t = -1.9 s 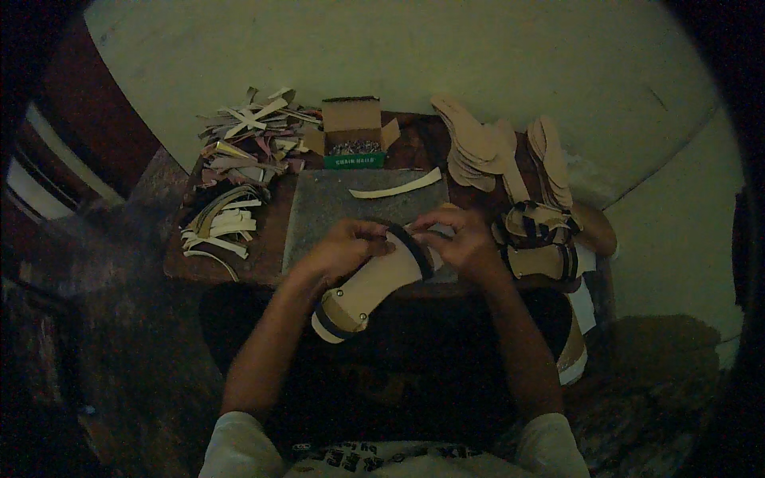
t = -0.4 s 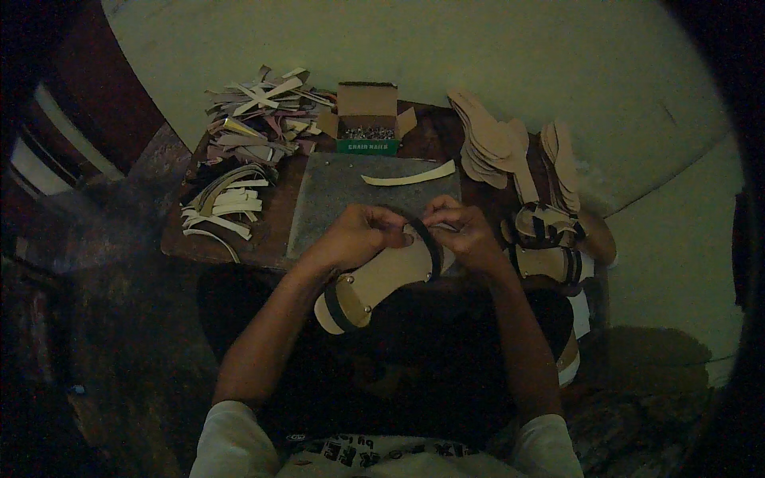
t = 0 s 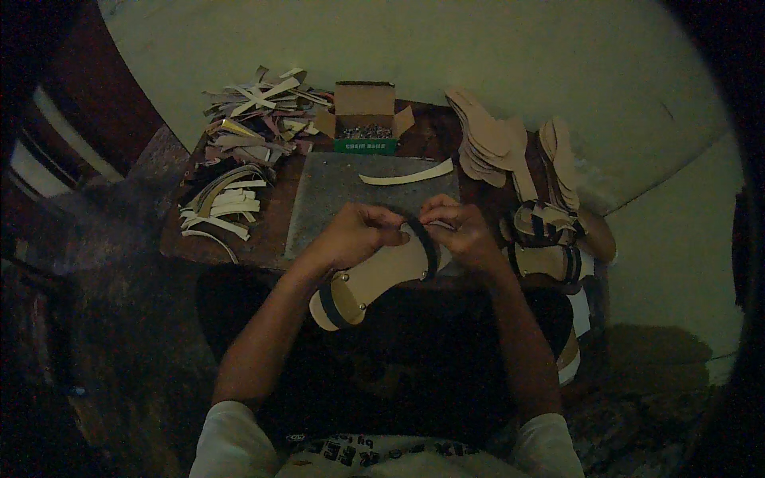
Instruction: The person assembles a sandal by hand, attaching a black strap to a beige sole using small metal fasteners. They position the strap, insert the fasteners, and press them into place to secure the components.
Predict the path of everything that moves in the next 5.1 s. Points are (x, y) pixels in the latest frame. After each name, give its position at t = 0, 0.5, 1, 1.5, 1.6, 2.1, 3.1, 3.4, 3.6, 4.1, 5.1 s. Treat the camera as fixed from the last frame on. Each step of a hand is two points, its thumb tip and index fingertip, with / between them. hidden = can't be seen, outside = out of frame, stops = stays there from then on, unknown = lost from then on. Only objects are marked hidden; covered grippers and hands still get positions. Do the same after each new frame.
beige sandal sole with black straps: (378, 274) (378, 272) (380, 274) (381, 278) (382, 279) (380, 272) (396, 222) (407, 220) (411, 226) (407, 230) (391, 230)
black strap with cream underside: (409, 179) (409, 179) (409, 179) (409, 179) (409, 179) (409, 179) (409, 179) (409, 179) (409, 179) (409, 179) (428, 175)
left hand: (406, 239)/(402, 233) (405, 241)/(402, 230) (404, 246)/(401, 237) (405, 247)/(401, 243) (405, 248)/(402, 243) (410, 244)/(402, 236) (384, 198)/(367, 190) (394, 206)/(379, 195) (402, 209)/(390, 195) (397, 197)/(394, 196) (374, 180)/(376, 189)
right hand: (428, 232)/(423, 224) (425, 231)/(417, 219) (423, 236)/(416, 225) (423, 239)/(414, 228) (424, 239)/(415, 229) (427, 236)/(414, 227) (431, 198)/(436, 185) (426, 206)/(432, 191) (428, 207)/(432, 195) (426, 206)/(430, 193) (447, 169)/(450, 167)

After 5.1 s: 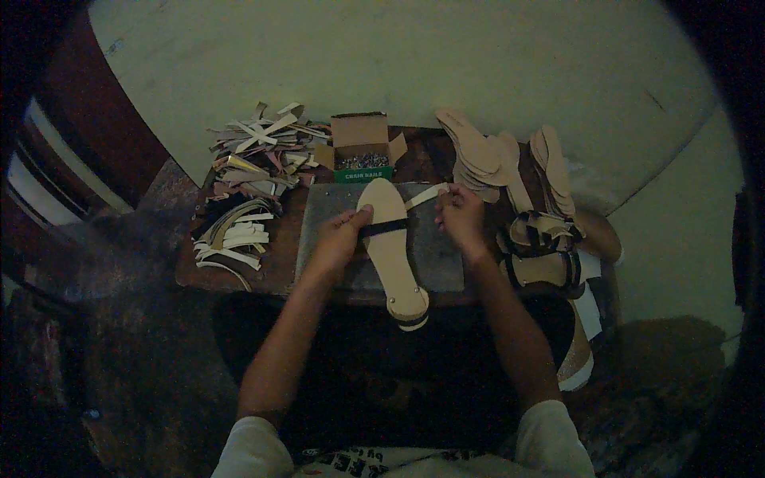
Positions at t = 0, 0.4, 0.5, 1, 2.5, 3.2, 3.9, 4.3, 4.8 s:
beige sandal sole with black straps: (390, 253) (404, 269) (408, 270) (424, 268) (414, 263) (409, 267) stops
black strap with cream underside: (422, 197) (414, 219) (414, 218) (417, 232) (409, 216) (409, 205) (411, 210) (414, 219) (413, 222)
left hand: (370, 208)/(373, 216) (385, 215)/(395, 226) (390, 217)/(400, 229) (404, 239)/(408, 233) (381, 213)/(394, 218) (379, 213)/(390, 229) (379, 213)/(394, 225) stops
right hand: (439, 190)/(443, 187) (418, 238)/(421, 226) (415, 238)/(419, 227) (432, 227)/(432, 205) (440, 220)/(438, 206) (440, 222)/(436, 204) (435, 231)/(429, 215) (432, 232)/(426, 220) (431, 232)/(425, 220)

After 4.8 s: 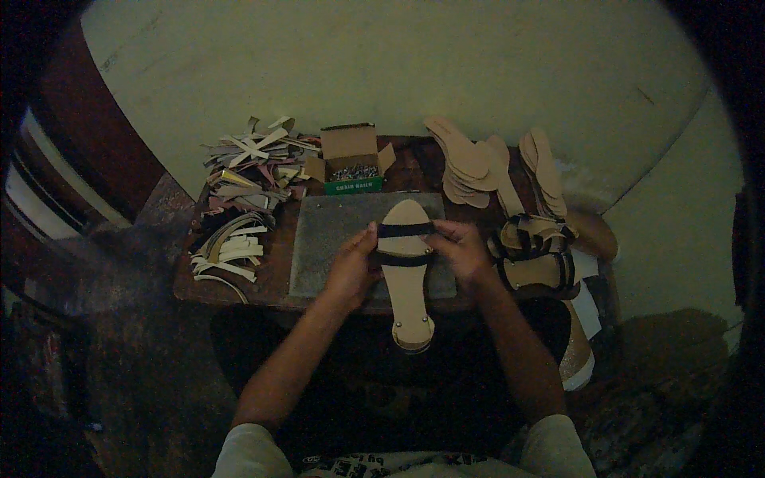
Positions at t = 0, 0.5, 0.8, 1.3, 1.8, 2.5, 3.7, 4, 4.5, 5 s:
beige sandal sole with black straps: (405, 277) (402, 284) (405, 286) (410, 286) (420, 281) (406, 272) (417, 290) (419, 291) (403, 291) (400, 294)
black strap with cream underside: (405, 229) (402, 220) (404, 218) (405, 217) (408, 212) (410, 213) (409, 220) (407, 225) (400, 223) (405, 219)
left hand: (372, 224)/(392, 234) (388, 236)/(397, 241) (385, 230)/(400, 239) (384, 229)/(402, 237) (381, 229)/(400, 232) (380, 225)/(389, 226) (384, 240)/(385, 225) (391, 246)/(386, 227) (384, 238)/(376, 223) (384, 240)/(377, 225)
right hand: (425, 239)/(419, 228) (421, 232)/(421, 217) (422, 233)/(423, 225) (428, 230)/(427, 226) (434, 225)/(429, 220) (428, 228)/(434, 215) (429, 231)/(432, 227) (426, 232)/(429, 227) (430, 236)/(425, 224) (438, 229)/(433, 219)

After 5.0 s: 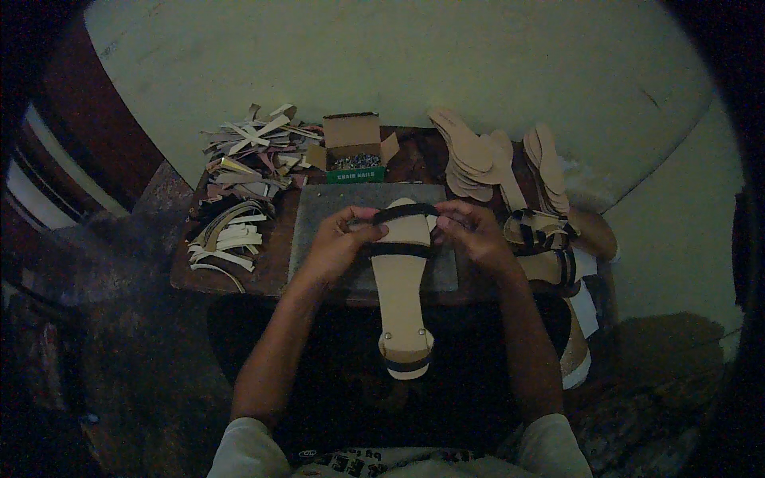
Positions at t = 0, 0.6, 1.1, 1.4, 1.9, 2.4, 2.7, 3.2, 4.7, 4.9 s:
beige sandal sole with black straps: (400, 287) (402, 287) (404, 287) (399, 286) (403, 287) (402, 272) (407, 274) (409, 274) (423, 276) (411, 278)
left hand: (385, 231)/(378, 216) (385, 231)/(378, 215) (387, 230)/(379, 215) (383, 229)/(375, 215) (390, 230)/(379, 212) (386, 228)/(374, 205) (389, 227)/(377, 206) (388, 226)/(377, 208) (397, 225)/(405, 229) (390, 229)/(397, 231)

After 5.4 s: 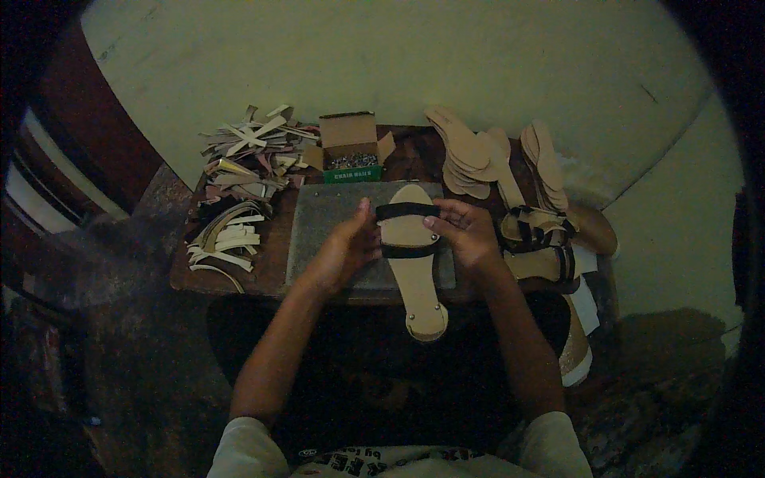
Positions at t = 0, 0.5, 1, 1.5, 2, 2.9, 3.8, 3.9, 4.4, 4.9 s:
beige sandal sole with black straps: (414, 263) (414, 271) (410, 265) (401, 261) (390, 264) (304, 230) (314, 230) (321, 232) (348, 254) (355, 262)
black strap with cream underside: (408, 209) (408, 210) (406, 212) (401, 215) (393, 217) (288, 177) (296, 175) (304, 177) (343, 196) (354, 207)
left hand: (373, 209)/(395, 222) (378, 217)/(389, 221) (389, 227)/(389, 222) (382, 224)/(386, 218) (380, 224)/(383, 215) (280, 187)/(279, 183) (292, 189)/(286, 183) (296, 189)/(293, 184) (331, 205)/(325, 201) (345, 215)/(339, 210)
right hand: (427, 222)/(429, 206) (426, 224)/(426, 210) (425, 224)/(426, 207) (433, 215)/(427, 210) (426, 219)/(420, 213) (369, 159)/(365, 154) (372, 158)/(373, 157) (377, 155)/(377, 155) (405, 230)/(404, 226) (417, 224)/(415, 216)

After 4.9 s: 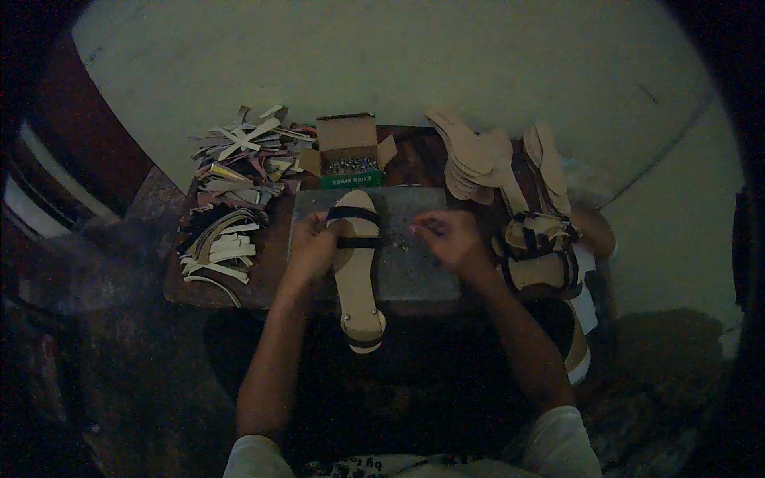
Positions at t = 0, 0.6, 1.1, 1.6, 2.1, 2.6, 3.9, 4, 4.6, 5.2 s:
beige sandal sole with black straps: (355, 270) (361, 276) (369, 285) (373, 287) (374, 303) (376, 314) (380, 305) stops
black strap with cream underside: (354, 213) (364, 215) (377, 225) (382, 228) (398, 244) (413, 255) (420, 257) (419, 257) (425, 252) (426, 251)
small metal fastener: (411, 228) (415, 237) (414, 244) (413, 244) hidden hidden hidden hidden hidden hidden
left hand: (344, 221)/(337, 215) (354, 227)/(351, 221) (366, 233)/(364, 228) (371, 236)/(367, 229) (385, 250)/(383, 246) (393, 260)/(397, 258) (393, 256)/(394, 250) (393, 255)/(392, 248) (392, 253)/(396, 250) (393, 249)/(397, 245)
right hand: (420, 230)/(417, 221) (417, 237)/(417, 232) (425, 234)/(418, 240) (432, 243)/(415, 237) (423, 246)/(418, 235) (421, 255)/(414, 246) (414, 251)/(409, 244) (414, 251)/(409, 244) (419, 248)/(409, 240) (421, 243)/(411, 238)

